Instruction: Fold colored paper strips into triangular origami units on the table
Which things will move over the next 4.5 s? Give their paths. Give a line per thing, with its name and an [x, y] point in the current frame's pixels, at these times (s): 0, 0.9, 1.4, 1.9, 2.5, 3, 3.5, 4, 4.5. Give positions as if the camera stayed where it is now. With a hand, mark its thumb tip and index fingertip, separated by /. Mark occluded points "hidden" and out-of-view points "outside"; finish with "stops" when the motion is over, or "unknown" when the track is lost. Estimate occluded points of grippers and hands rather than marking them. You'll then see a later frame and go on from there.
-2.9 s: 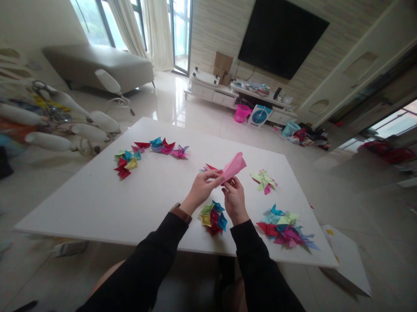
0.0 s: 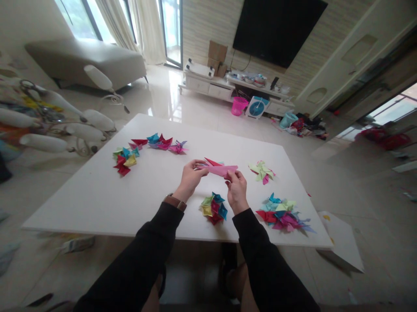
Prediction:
pink paper airplane: [222, 171] [223, 162] [213, 165] stops
red origami piece: [123, 171] [123, 171] [123, 171] [123, 171] [122, 170] [150, 175] [217, 171] [219, 175] [215, 177]
left hand: [210, 170]/[206, 164] [183, 163]/[184, 161] [182, 163]/[184, 162] [176, 161]/[175, 160] [168, 159]/[170, 158] [169, 161]/[172, 159] [201, 171]/[203, 171] [216, 170]/[215, 170] [213, 173]/[213, 171]
right hand: [229, 171]/[231, 174] [225, 164]/[229, 166] [212, 167]/[212, 165] unknown

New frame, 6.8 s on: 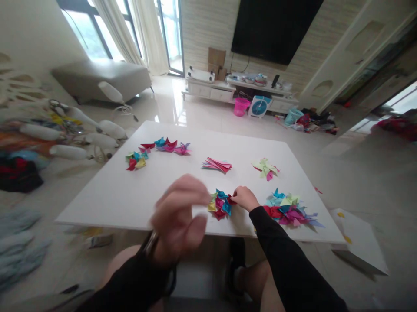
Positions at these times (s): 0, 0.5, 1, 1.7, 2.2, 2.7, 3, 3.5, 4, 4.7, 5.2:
yellow origami piece: [141, 163] hidden hidden [234, 199] [234, 204] [227, 194] [229, 197] [231, 197] [235, 201] [239, 215] [235, 213]
right hand: [234, 197]/[234, 199] [236, 187]/[240, 195] [236, 188]/[237, 193] [241, 200]/[239, 198] [236, 206]/[235, 208] [233, 195]/[233, 196] [234, 197]/[233, 202] [232, 200]/[232, 200] [238, 201]/[236, 203] [243, 213]/[240, 216] [240, 212]/[236, 215]

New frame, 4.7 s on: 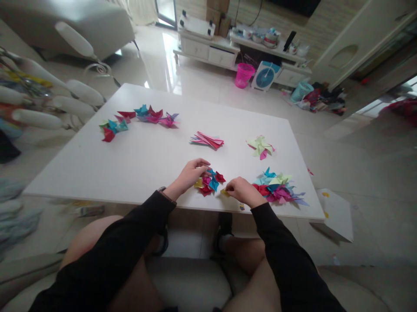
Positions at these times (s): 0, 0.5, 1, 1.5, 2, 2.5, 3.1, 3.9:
red origami piece: [108, 135] [108, 135] [108, 135] [108, 135] [107, 133] [135, 133] [225, 155] [218, 152]
left hand: [208, 169]/[210, 166] [208, 169]/[210, 166] [209, 172]/[211, 171] [196, 168]/[198, 165] [126, 142]/[119, 139] [143, 149]/[140, 140] [217, 175]/[228, 160] [209, 171]/[219, 163]
right hand: [229, 191]/[225, 193] [226, 190]/[221, 192] [226, 182]/[225, 182] [218, 182]/[217, 182] [218, 177]/[217, 178] [222, 174]/[221, 174] [235, 157]/[235, 150] [224, 157]/[222, 155]

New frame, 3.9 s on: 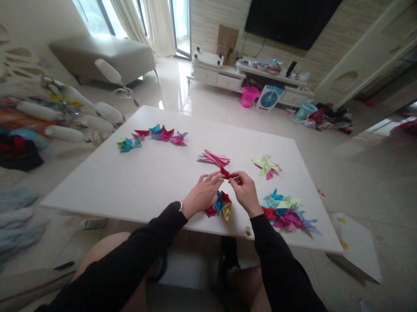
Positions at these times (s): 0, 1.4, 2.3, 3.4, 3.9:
red origami piece: [225, 173] [199, 184] [199, 188] [196, 191] [196, 192]
left hand: [215, 192]/[226, 184] [195, 183]/[197, 183] [196, 188]/[198, 186] stops
right hand: [231, 178]/[229, 176] [223, 180]/[218, 172] [222, 183]/[217, 176] [221, 184]/[217, 180] [221, 184]/[217, 181]

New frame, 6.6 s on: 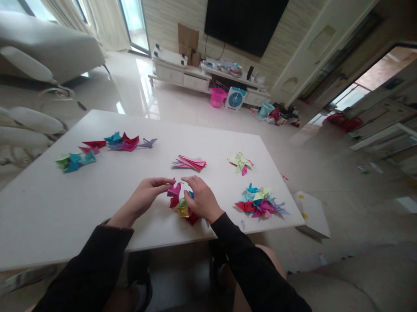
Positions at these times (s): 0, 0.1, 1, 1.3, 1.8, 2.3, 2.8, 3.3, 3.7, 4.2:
magenta origami crane: [174, 191] [175, 189] [187, 187] [185, 182] [187, 180] [267, 177] [285, 209] [280, 211] stops
left hand: [174, 186]/[176, 183] [174, 185]/[176, 181] [183, 187]/[184, 182] [183, 184]/[184, 183] [187, 188]/[186, 187] [195, 196]/[194, 189] [189, 200]/[189, 192] [189, 197]/[190, 190] [185, 197]/[188, 194] [162, 192]/[170, 188]
right hand: [186, 192]/[179, 179] [186, 191]/[177, 178] [195, 184]/[192, 185] [193, 184]/[191, 180] [189, 183]/[191, 184] [268, 176]/[268, 178] [288, 206]/[290, 208] [292, 203]/[290, 199] [248, 201]/[246, 199] [194, 183]/[191, 179]

